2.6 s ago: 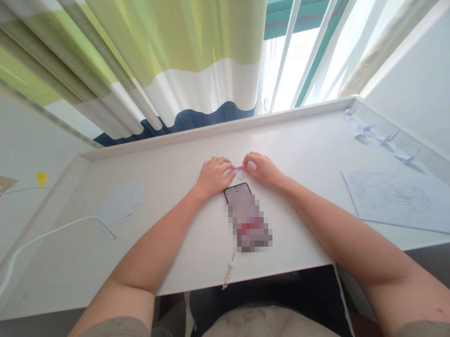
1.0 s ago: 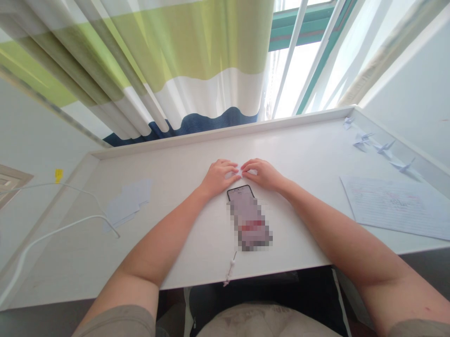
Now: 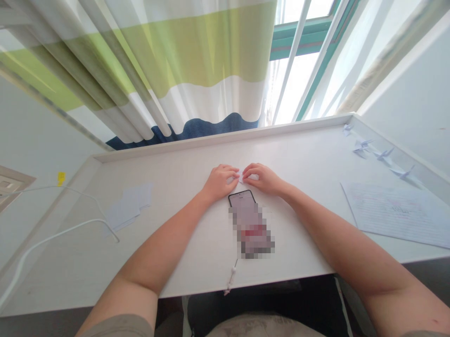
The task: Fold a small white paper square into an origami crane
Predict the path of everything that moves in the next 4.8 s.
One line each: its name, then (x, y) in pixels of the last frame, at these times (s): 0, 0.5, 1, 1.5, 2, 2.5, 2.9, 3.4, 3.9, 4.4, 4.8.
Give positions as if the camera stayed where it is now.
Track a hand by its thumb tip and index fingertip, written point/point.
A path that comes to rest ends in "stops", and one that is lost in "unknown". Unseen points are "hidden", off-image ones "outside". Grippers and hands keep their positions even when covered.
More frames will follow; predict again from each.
left hand: (237, 180)/(240, 180) (240, 179)/(240, 179) (237, 177)/(239, 177) (236, 177)/(239, 173) (236, 175)/(239, 172) (238, 175)/(237, 169) (237, 173)/(235, 175) (235, 175)/(237, 172) (232, 176)/(239, 179) (240, 178)/(242, 177) (241, 178)/(242, 181)
right hand: (244, 180)/(242, 182) (244, 171)/(244, 174) (244, 175)/(241, 177) (242, 175)/(241, 177) (240, 172)/(242, 175) (242, 172)/(242, 173) (240, 173)/(239, 167) (240, 179)/(236, 177) (244, 179)/(243, 181) (247, 177)/(243, 176) (249, 173)/(247, 172)

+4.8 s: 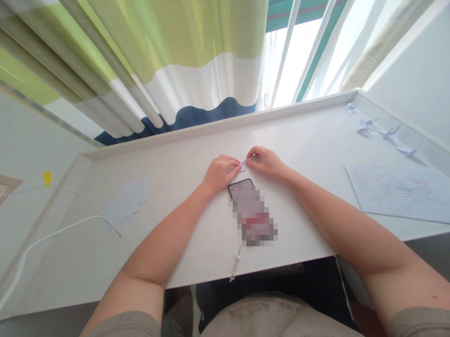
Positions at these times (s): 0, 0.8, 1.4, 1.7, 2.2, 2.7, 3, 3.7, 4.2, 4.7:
right hand: (248, 162)/(246, 160) (246, 161)/(244, 161) (252, 164)/(247, 164) (250, 162)/(250, 164) (257, 157)/(249, 158) (248, 164)/(242, 168) (252, 160)/(242, 157) (245, 163)/(240, 158) (245, 162)/(238, 163) (245, 167)/(241, 153)

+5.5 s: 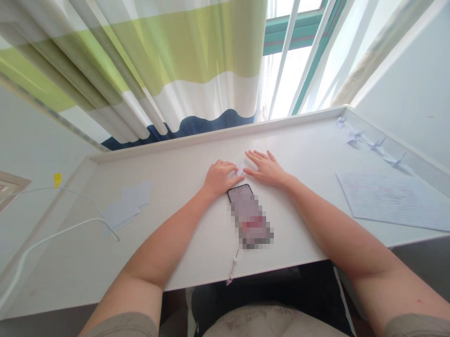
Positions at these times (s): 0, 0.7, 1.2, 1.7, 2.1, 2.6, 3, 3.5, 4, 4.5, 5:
small white folded origami paper: (243, 168) (242, 163) (240, 165) (240, 171) (241, 174) (240, 172) (240, 174) stops
left hand: (243, 177)/(238, 172) (244, 171)/(239, 173) (241, 171)/(239, 175) (239, 171)/(238, 168) (239, 172)/(240, 171) (238, 173)/(240, 174) (238, 174)/(238, 171) (238, 173)/(237, 172) (234, 171)/(237, 170) (234, 175)/(239, 176) (238, 174)/(237, 176)
right hand: (243, 169)/(244, 153) (240, 162)/(243, 154) (241, 165)/(238, 158) (239, 172)/(237, 168) (241, 172)/(243, 173) (243, 173)/(238, 168) (244, 173)/(238, 168) (243, 172)/(239, 169) (241, 170)/(239, 171) (245, 174)/(240, 176) (245, 177)/(239, 176)

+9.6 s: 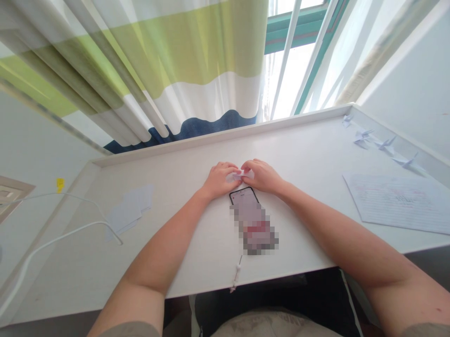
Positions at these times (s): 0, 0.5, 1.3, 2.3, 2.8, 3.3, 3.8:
right hand: (243, 177)/(242, 174) (242, 172)/(245, 176) (243, 168)/(246, 171) (248, 167)/(244, 165) (253, 168)/(244, 171) (250, 172)/(245, 176) (249, 168)/(244, 171)

